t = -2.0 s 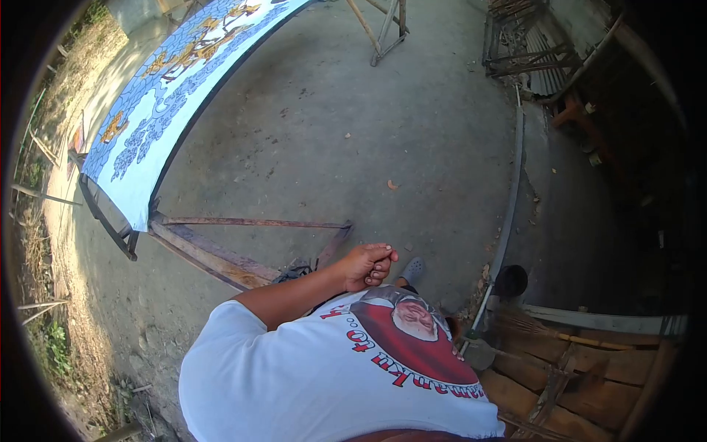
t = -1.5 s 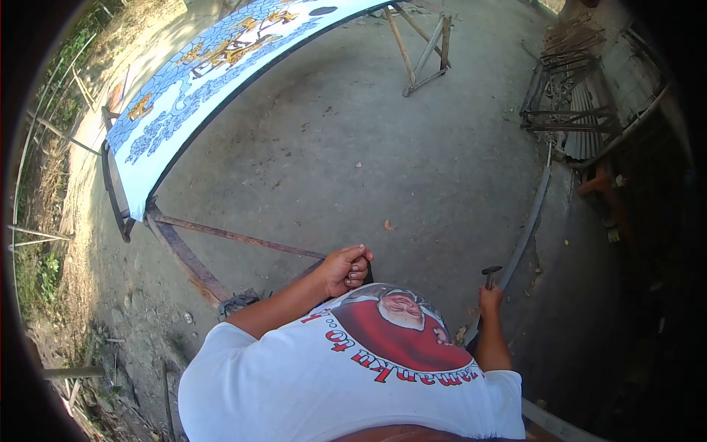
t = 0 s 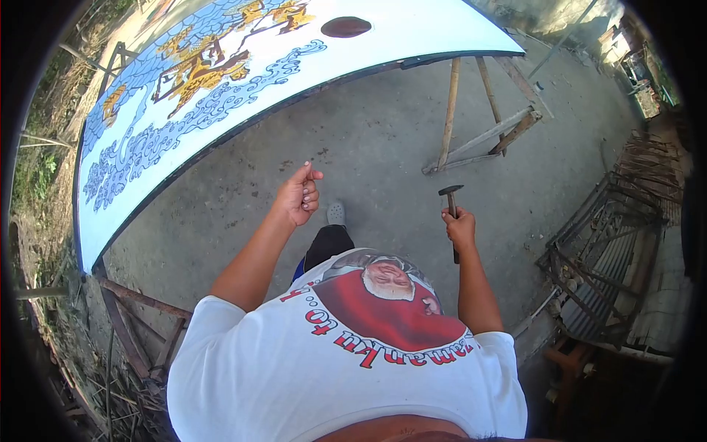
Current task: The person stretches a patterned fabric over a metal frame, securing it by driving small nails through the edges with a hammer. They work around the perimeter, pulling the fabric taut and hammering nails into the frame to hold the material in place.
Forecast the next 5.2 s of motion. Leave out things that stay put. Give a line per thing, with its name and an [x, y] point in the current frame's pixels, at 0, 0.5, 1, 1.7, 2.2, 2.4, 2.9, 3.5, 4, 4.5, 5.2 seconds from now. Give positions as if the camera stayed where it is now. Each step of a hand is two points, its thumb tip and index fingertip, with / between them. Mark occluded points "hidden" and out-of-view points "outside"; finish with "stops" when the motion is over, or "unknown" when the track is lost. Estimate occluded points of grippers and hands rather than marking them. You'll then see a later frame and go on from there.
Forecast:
small hammer with dark handle: [453, 210] [401, 117] [317, 79] [312, 88] [314, 72] [309, 79] [306, 80] [305, 76] [324, 75] [312, 80] [311, 94]
left hand: [308, 158]/[317, 174] [296, 80]/[313, 94] [299, 102]/[308, 106] [303, 100]/[312, 107] [309, 84]/[319, 95] [309, 85]/[318, 96] [312, 83]/[312, 91] [312, 84]/[309, 96] [300, 87]/[313, 97] [300, 98]/[316, 98] [294, 99]/[311, 96]
right hand: [444, 213]/[445, 213] [396, 126]/[396, 126] [323, 78]/[322, 76] [321, 83]/[318, 78] [319, 77]/[320, 77] [317, 81]/[317, 81] [316, 85]/[318, 82] [316, 83]/[318, 80] [328, 77]/[334, 74] [315, 85]/[320, 81] [318, 99]/[312, 93]

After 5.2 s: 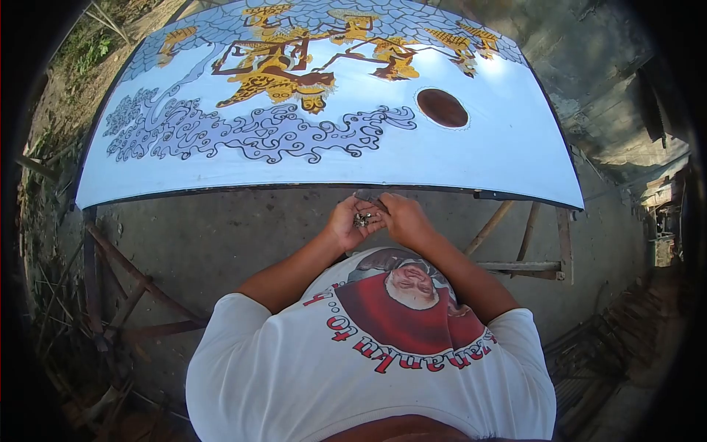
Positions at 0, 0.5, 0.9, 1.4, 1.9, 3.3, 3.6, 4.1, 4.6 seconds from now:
small hammer with dark handle: [378, 203] [376, 245] [344, 225] [231, 187] [232, 187] [210, 175] [213, 175] [215, 170] [222, 178]
handful of small metal nails: [361, 220] [335, 269] hidden hidden hidden hidden hidden hidden hidden
left hand: [357, 191]/[376, 201] [337, 249]/[344, 252] [296, 247]/[299, 249] [206, 216]/[208, 228] [214, 190]/[217, 198] [212, 187]/[216, 192] [212, 183]/[212, 190] [213, 181]/[212, 192] [202, 183]/[214, 194]
right hand: [383, 213]/[379, 202] [374, 253]/[371, 250] [336, 235]/[334, 232] [237, 185]/[240, 183] [239, 186]/[239, 179] [212, 183]/[217, 180] [216, 183]/[222, 179] [216, 183]/[221, 178] [219, 186]/[228, 181]

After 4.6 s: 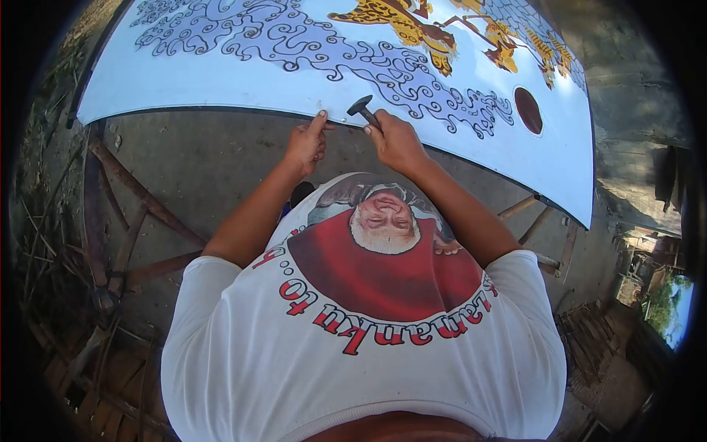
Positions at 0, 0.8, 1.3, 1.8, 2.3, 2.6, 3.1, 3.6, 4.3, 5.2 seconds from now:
small hammer with dark handle: [370, 117] [332, 145] [344, 171] [319, 218] [259, 174] [191, 148] [172, 122] [164, 115] [166, 104] [168, 99]
handful of small metal nails: hidden [325, 159] [333, 187] [297, 186] [260, 186] [226, 166] [179, 138] [168, 138] hidden hidden
left hand: [324, 109]/[331, 126] [321, 120]/[347, 134] [320, 148]/[348, 163] [299, 181]/[336, 183] [239, 150]/[277, 149] [175, 116]/[212, 110] [169, 104]/[198, 103] [158, 108]/[174, 109] [155, 115]/[159, 123] [163, 101]/[161, 106]
right hand: [366, 126]/[376, 123] [344, 156]/[338, 143] [350, 183]/[353, 172] [330, 224]/[322, 209] [266, 182]/[259, 167] [198, 154]/[195, 140] [175, 130]/[178, 118] [167, 124]/[170, 114] [171, 106]/[175, 100] [172, 102]/[178, 99]

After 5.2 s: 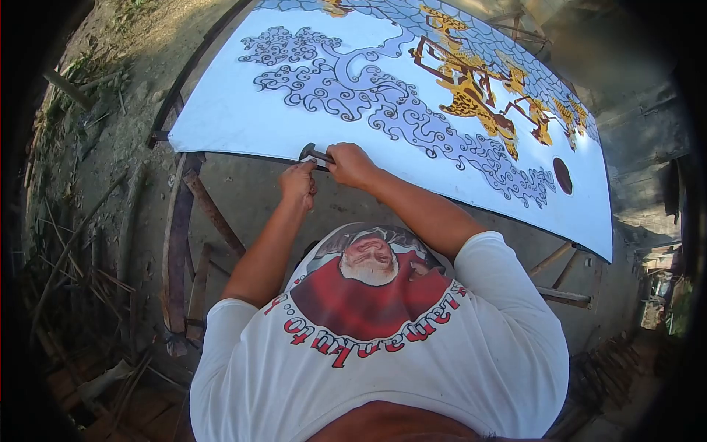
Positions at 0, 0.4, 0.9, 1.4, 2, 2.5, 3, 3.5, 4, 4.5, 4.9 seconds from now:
small hammer with dark handle: [324, 157] [320, 149] [317, 156] [311, 159] [313, 152] [325, 154] [319, 173] [300, 191] [318, 184] [331, 195] [296, 185]
handful of small metal nails: hidden hidden hidden hidden hidden hidden [300, 201] [297, 203] [316, 203] [324, 212] [298, 193]
left hand: [314, 157]/[310, 162] [314, 161]/[308, 166] [314, 163]/[312, 169] [311, 160]/[307, 168] [316, 161]/[307, 169] [295, 160]/[310, 169] [279, 172]/[309, 175] [275, 173]/[307, 176] [290, 175]/[319, 177] [306, 185]/[328, 187] [279, 160]/[310, 157]
right hand: [330, 162]/[334, 160] [321, 159]/[324, 157] [321, 163]/[325, 159] [322, 166]/[323, 157] [319, 163]/[323, 155] [324, 162]/[331, 158] [321, 180]/[326, 174] [316, 197]/[312, 186] [327, 195]/[328, 185] [338, 201]/[336, 192] [308, 183]/[300, 178]

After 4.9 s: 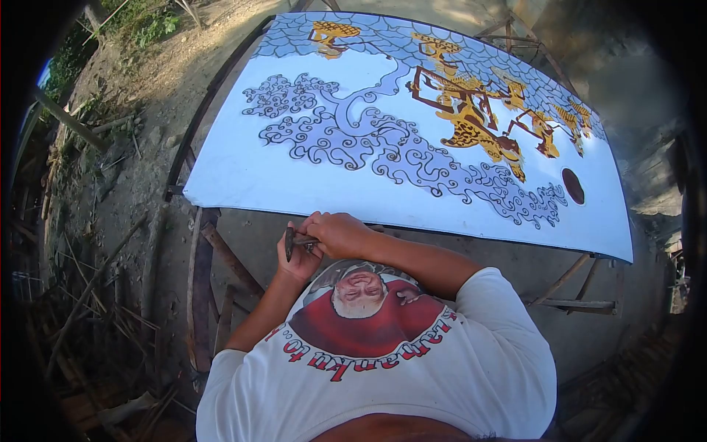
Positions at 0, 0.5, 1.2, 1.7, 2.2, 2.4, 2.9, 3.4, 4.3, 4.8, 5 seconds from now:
small hammer with dark handle: [307, 241] [262, 229] [280, 197] [269, 199] [247, 205] [243, 207] [244, 206] [244, 205] [263, 230] [262, 217] [261, 223]
handful of small metal nails: [310, 248] [266, 238] hidden hidden hidden hidden hidden hidden hidden hidden hidden
left hand: [289, 218]/[318, 211] [245, 212]/[270, 206] [247, 219]/[256, 224] [245, 202]/[251, 211] [251, 208]/[258, 215] [250, 208]/[253, 212] [252, 210]/[250, 211] [249, 206]/[249, 207] [235, 196]/[234, 216] stops
right hand: [319, 239]/[311, 234] [273, 230]/[265, 221] [276, 208]/[278, 206] [268, 206]/[269, 204] [249, 208]/[252, 203] [251, 208]/[253, 201] [250, 210]/[252, 200] [250, 209]/[251, 201] [269, 232]/[276, 223] stops

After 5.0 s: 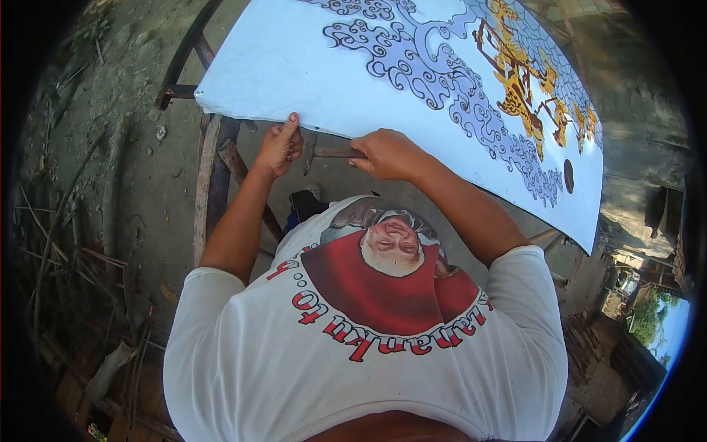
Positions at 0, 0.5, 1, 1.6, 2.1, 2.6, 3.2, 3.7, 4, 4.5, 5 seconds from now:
small hammer with dark handle: [337, 152] [388, 189] [481, 273] [519, 294] [546, 304] [551, 316] [563, 314] [572, 314] [576, 310] [585, 295] [595, 270]
handful of small metal nails: hidden [365, 198] [471, 275] [509, 295] [534, 303] [539, 316] [555, 314] [564, 314] [570, 311] [577, 294] [593, 269]
left hand: [295, 112]/[284, 138] [365, 162]/[386, 181] [490, 255]/[490, 270] [523, 284]/[518, 297] [543, 299]/[538, 309] [548, 308]/[545, 317] [562, 310]/[560, 318] [569, 309]/[567, 315] [574, 305]/[574, 310] [579, 288]/[579, 293] [596, 265]/[595, 266]
right hand: [354, 162]/[366, 153] [401, 207]/[409, 200] [482, 288]/[483, 281] [515, 305]/[519, 300] [542, 311]/[546, 309] [548, 322]/[552, 318] [561, 318]/[564, 316] [570, 317]/[571, 316] [574, 313]/[575, 312] [583, 298]/[584, 297] [593, 272]/[593, 271]

